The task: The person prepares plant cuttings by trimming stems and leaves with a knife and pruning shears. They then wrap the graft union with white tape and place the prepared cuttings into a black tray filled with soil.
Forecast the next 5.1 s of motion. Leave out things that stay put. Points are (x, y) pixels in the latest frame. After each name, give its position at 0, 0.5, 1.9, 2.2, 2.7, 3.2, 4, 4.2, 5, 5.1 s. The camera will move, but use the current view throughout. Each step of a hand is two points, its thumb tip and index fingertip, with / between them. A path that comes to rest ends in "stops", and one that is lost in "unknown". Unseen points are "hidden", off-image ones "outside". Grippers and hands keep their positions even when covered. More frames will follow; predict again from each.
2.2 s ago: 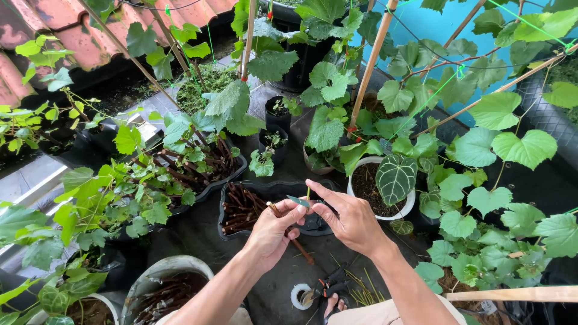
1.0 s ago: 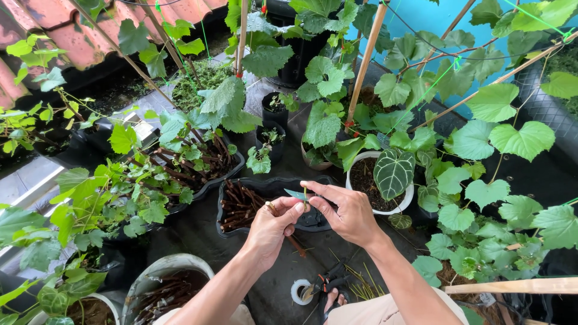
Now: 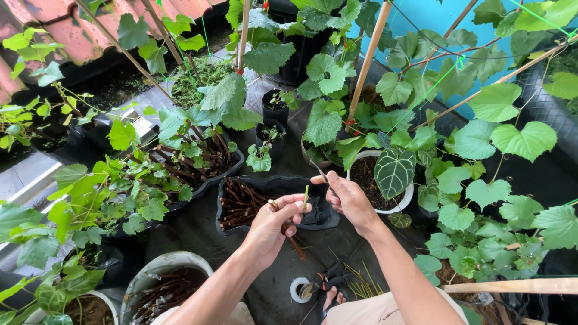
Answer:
small grafting knife: (322, 173) (326, 178) (302, 196) (301, 193) (312, 183) (305, 183) (304, 175) (299, 194) (292, 189) (292, 185)
brown woody cutting: (287, 230) (287, 230) (283, 224) (283, 223) (283, 225) (283, 225) (281, 222) (280, 222) (277, 219) (276, 216)
short green scion stem: (306, 195) (306, 197) (297, 190) (297, 191) (299, 191) (299, 195) (295, 187) (295, 186) (290, 190) (286, 188)
left hand: (303, 204)/(308, 199) (302, 206)/(307, 200) (297, 198)/(295, 199) (296, 199)/(294, 199) (297, 201)/(299, 197) (297, 205)/(299, 199) (297, 200)/(294, 192) (298, 200)/(294, 192) (294, 198)/(293, 196) (292, 195)/(291, 193)
right hand: (330, 173)/(311, 182) (313, 183)/(300, 189) (312, 200)/(300, 178) (308, 197)/(296, 178) (321, 187)/(307, 175) (313, 185)/(301, 175) (315, 184)/(306, 178) (308, 199)/(300, 178) (302, 197)/(293, 186) (300, 193)/(292, 182)

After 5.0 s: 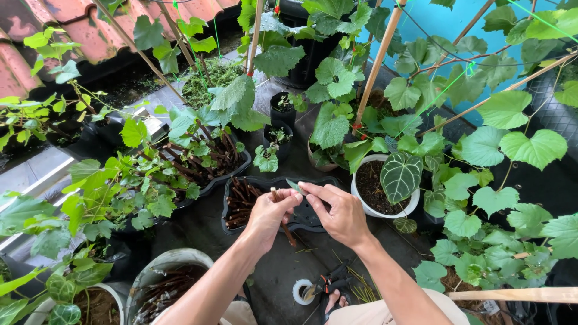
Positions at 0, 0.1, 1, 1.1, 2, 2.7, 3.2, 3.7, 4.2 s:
small grafting knife: (299, 190) (299, 186) (329, 204) (327, 205) (341, 197) (356, 187) (347, 190) stops
brown woody cutting: (283, 219) (282, 216) (280, 224) (282, 224) (295, 232) (296, 231) (293, 233) (293, 233) (293, 223)
short green scion stem: (297, 190) (293, 189) (298, 195) (299, 195) (313, 194) (323, 193) (317, 195) stops
left hand: (300, 199)/(299, 197) (299, 196)/(298, 194) (298, 193)/(299, 191) (299, 195)/(300, 194) (300, 197)/(300, 195) (311, 209)/(317, 207) (310, 204)/(316, 210) stops
right hand: (309, 198)/(300, 187) (307, 194)/(299, 183) (308, 201)/(305, 192) (304, 204)/(301, 199) (317, 195)/(316, 191) (328, 190)/(327, 182) (318, 194)/(318, 185) (320, 191)/(320, 184) (318, 195)/(318, 188)

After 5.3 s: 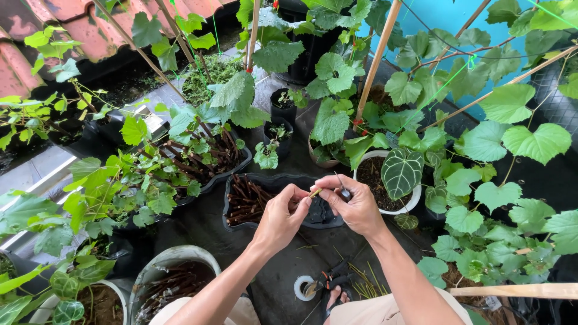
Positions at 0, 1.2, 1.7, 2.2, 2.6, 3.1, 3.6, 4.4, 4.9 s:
small grafting knife: (344, 191) (340, 196) (341, 195) (338, 194) (338, 192) (294, 240) (302, 256) stops
brown woody cutting: (293, 208) (288, 211) (291, 207) (289, 207) (285, 205) (280, 200) (271, 194) (271, 191) (268, 197)
short green scion stem: (315, 191) (311, 194) (311, 193) (309, 193) (308, 191) (301, 182) (293, 176) (290, 172) (291, 184)
roll of white grafting tape: (305, 288) (305, 288) (305, 288) (305, 288) (305, 288) (305, 288) (299, 281) (292, 264) (304, 179)
left hand: (309, 202)/(309, 201) (307, 201)/(303, 197) (308, 201)/(305, 199) (306, 202)/(304, 201) (305, 200)/(303, 202) (298, 191)/(299, 195) (288, 185)/(291, 188) (287, 182)/(285, 191) (285, 192)/(281, 198)
right hand: (317, 190)/(314, 183) (316, 192)/(312, 189) (315, 191)/(312, 188) (313, 192)/(309, 188) (316, 193)/(315, 179) (300, 245)/(297, 241) (295, 266)/(302, 262) (288, 265)/(292, 275) (303, 199)/(309, 197)

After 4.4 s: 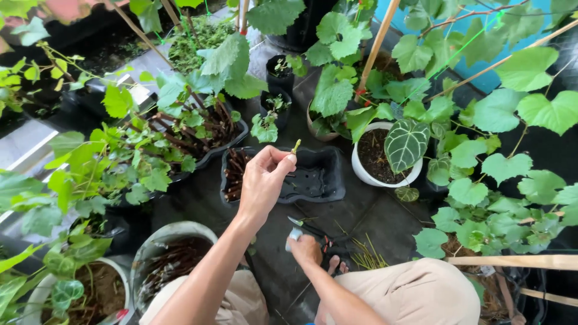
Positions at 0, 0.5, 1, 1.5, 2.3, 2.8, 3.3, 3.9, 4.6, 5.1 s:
brown woody cutting: (275, 167) (274, 174) (282, 187) (269, 194) (284, 198) (290, 185) (291, 195) (295, 190) (303, 189) (286, 199)
short green scion stem: (296, 146) (298, 159) (319, 187) (322, 195) (327, 187) (324, 176) (314, 149) (316, 154) (342, 193) (334, 197)
roll of white grafting tape: (294, 239) (319, 155) (335, 163) (319, 166) (333, 168) (342, 167) (338, 175) (338, 177) (340, 165) (334, 164)
left hand: (293, 157)/(291, 167) (292, 168)/(287, 174) (309, 189)/(307, 187) (308, 198)/(305, 193) (317, 191)/(311, 194) (324, 181)/(324, 174) (301, 171)/(310, 159) (310, 166)/(314, 166) (329, 191)/(323, 186) (321, 196)/(317, 191)
right hand: (289, 239)/(293, 248) (310, 175)/(316, 173) (326, 179)/(320, 178) (329, 174)/(327, 168) (332, 170)/(322, 177) (338, 166)/(332, 169) (328, 180)/(335, 183) (326, 180)/(334, 180) (331, 189)/(325, 171) (320, 175)/(320, 172)

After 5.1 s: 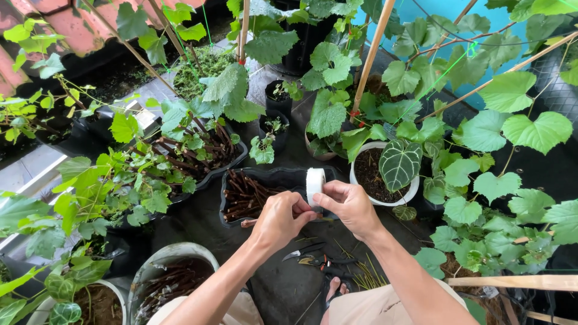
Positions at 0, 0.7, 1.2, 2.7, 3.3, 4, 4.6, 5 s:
brown woody cutting: (278, 219) (267, 204) (280, 224) (271, 200) (269, 216) (267, 213) (265, 194) (264, 192)
short green scion stem: (325, 218) (304, 192) (328, 223) (304, 181) (319, 211) (309, 201) (294, 174) (287, 166)
roll of white grafting tape: (315, 187) (301, 231) (323, 197) (328, 208) (321, 193) (316, 184) (305, 222) (319, 217)
left hand: (312, 217)/(308, 212) (286, 196)/(288, 197) (312, 229)/(309, 218) (295, 197)/(295, 194) (302, 216)/(301, 210) (307, 211)/(301, 210) (286, 184)/(283, 185) (282, 178)/(284, 186)
right hand: (310, 196)/(311, 193) (320, 227)/(308, 236) (324, 188)/(333, 210) (308, 225)/(333, 215) (320, 215)/(321, 204) (312, 200)/(312, 198) (325, 235)/(318, 228) (314, 236)/(325, 222)

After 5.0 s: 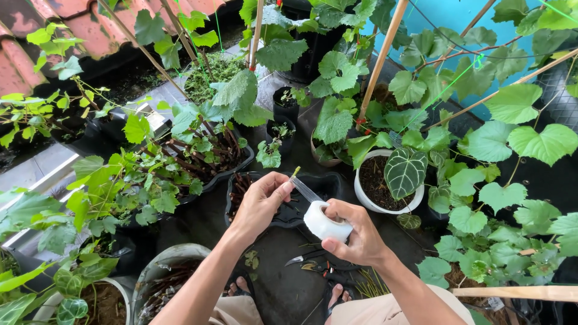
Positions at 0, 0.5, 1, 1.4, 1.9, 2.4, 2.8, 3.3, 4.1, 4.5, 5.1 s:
brown woody cutting: (273, 196) (266, 193) (272, 203) (274, 208) (275, 218) (278, 233) (283, 217) (283, 211) (283, 223) (285, 217) (288, 222)
short green scion stem: (296, 172) (281, 163) (293, 174) (297, 175) (298, 181) (307, 193) (306, 190) (291, 174) (292, 175) (294, 174) (311, 180)
roll of white grafting tape: (327, 222) (339, 215) (352, 205) (349, 204) (343, 204) (345, 204) (345, 203) (320, 214) stops
left hand: (291, 183)/(293, 191) (276, 177)/(284, 180) (285, 183)/(294, 189) (289, 187)/(290, 184) (287, 185)/(295, 191) (305, 203)/(302, 205) (301, 197)/(307, 207) (285, 181)/(283, 188) (297, 189)/(290, 195) (291, 184)/(304, 188) (302, 190)/(306, 195)
right hand: (322, 241)/(333, 228) (333, 231)/(340, 225) (347, 218)/(352, 213) (345, 215)/(349, 210) (339, 217)/(344, 213) (341, 213)/(343, 211) (342, 212)/(344, 211) (323, 220)/(306, 222) (324, 224)/(307, 225) (323, 227)/(327, 224) (318, 223)/(331, 222)

